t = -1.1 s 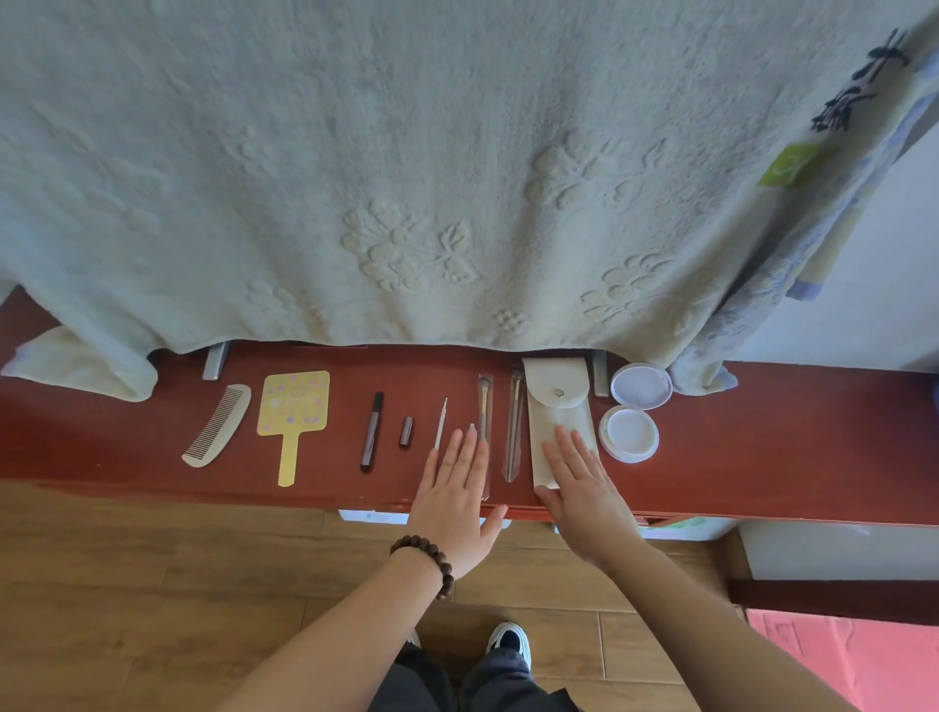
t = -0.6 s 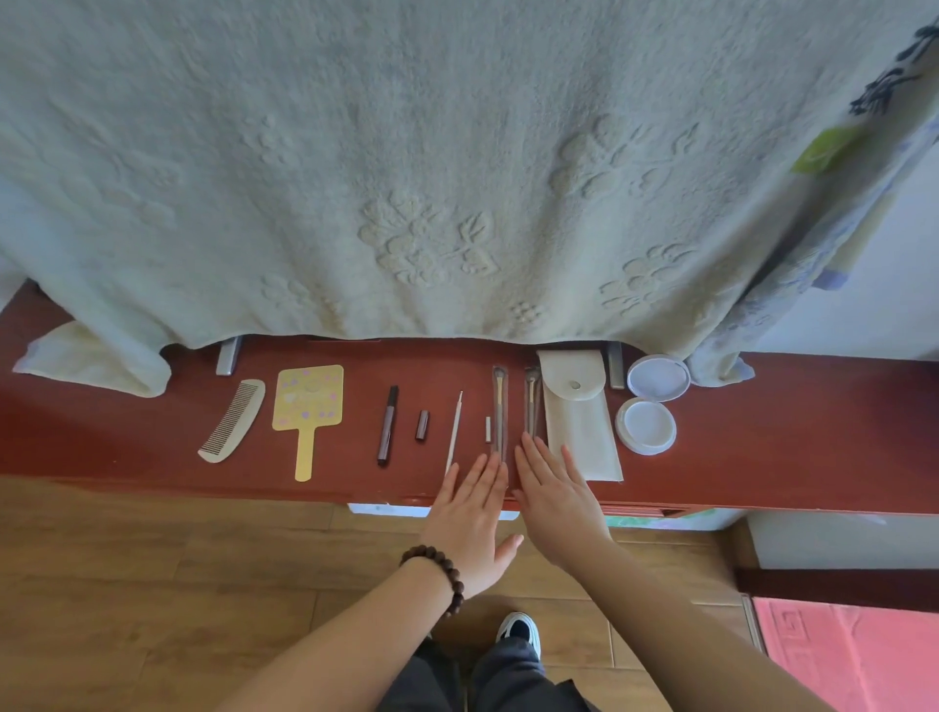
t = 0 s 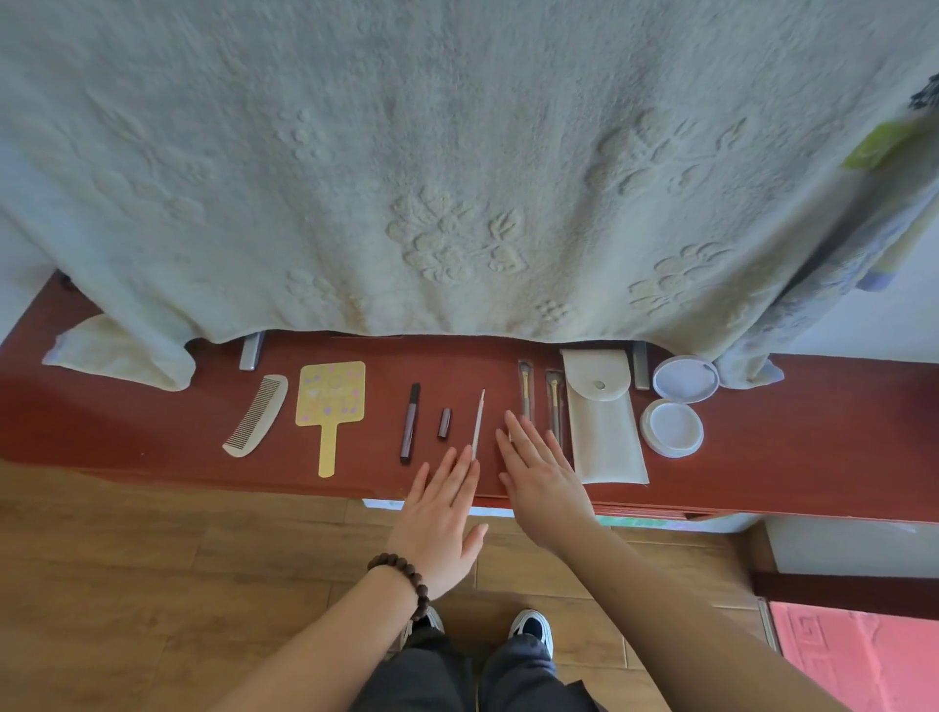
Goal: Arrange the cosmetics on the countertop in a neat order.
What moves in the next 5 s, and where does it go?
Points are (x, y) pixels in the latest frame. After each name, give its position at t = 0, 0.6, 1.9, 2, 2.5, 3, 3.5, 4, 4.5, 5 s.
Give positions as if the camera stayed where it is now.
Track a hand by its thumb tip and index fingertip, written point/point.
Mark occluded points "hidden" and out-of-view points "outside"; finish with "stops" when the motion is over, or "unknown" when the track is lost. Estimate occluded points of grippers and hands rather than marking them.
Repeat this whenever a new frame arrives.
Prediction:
dark makeup pencil: (409, 423) (409, 423) (441, 412) (444, 413) stops
thin white makeup stick: (477, 433) (487, 416) (488, 411) (489, 410) (489, 418) stops
left hand: (489, 516)/(474, 462) (513, 485)/(494, 429) (465, 457)/(445, 406) (466, 459)/(447, 406) (466, 462)/(444, 407) (474, 463)/(450, 409) (474, 462)/(450, 409) (475, 463)/(449, 411) (473, 464)/(447, 409) (379, 463)/(361, 421)
right hand: (502, 463)/(500, 419) (500, 453)/(498, 407) (464, 453)/(463, 405) (466, 452)/(465, 405) (508, 440)/(511, 396) (514, 441)/(507, 398) (517, 461)/(517, 418) (500, 456)/(513, 415) (500, 452)/(524, 412) (427, 472)/(429, 427)

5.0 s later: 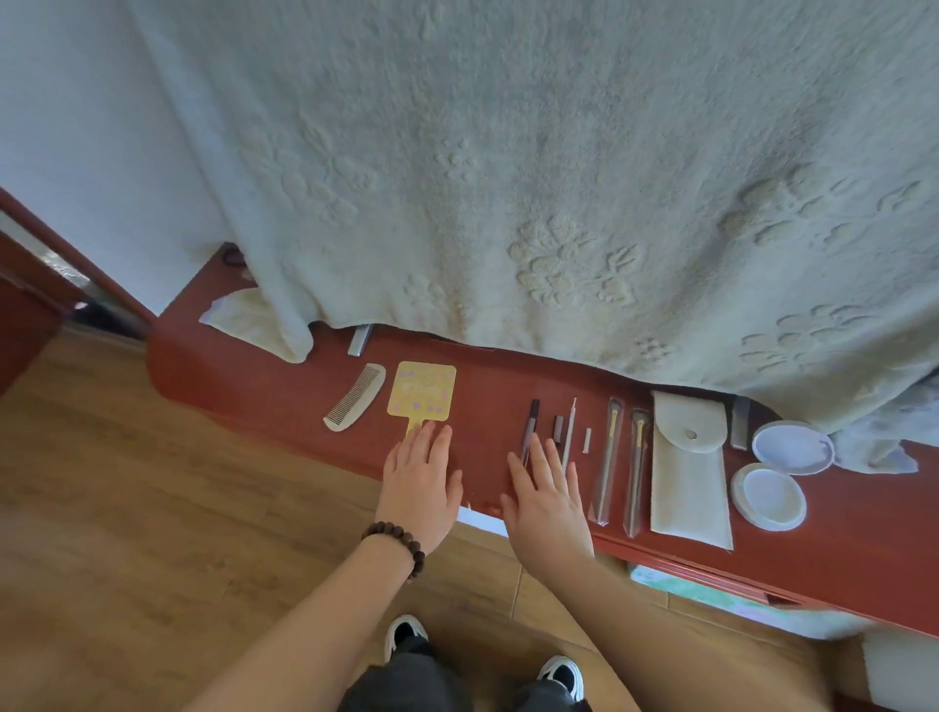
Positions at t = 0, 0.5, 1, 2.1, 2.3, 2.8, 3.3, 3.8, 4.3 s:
cream comb: (357, 398) (354, 392) (387, 390) (403, 391) stops
yellow hand mirror: (420, 402) (420, 399) (461, 404) stops
dark makeup pencil: (528, 436) (528, 436) (528, 436) (528, 436) (528, 436) (519, 425) stops
left hand: (458, 463)/(448, 421) (358, 451)/(355, 402) (397, 452)/(391, 400) (409, 456)/(406, 402) (418, 454)/(413, 400) (466, 467)/(471, 417) (476, 462)/(481, 412) (507, 473)/(518, 424) (506, 470)/(514, 418)
right hand: (502, 483)/(510, 440) (373, 447)/(403, 407) (405, 438)/(445, 412) (419, 463)/(450, 420) (428, 459)/(459, 415) (466, 461)/(508, 431) (508, 446)/(549, 414) (516, 447)/(544, 422) (515, 445)/(541, 420)

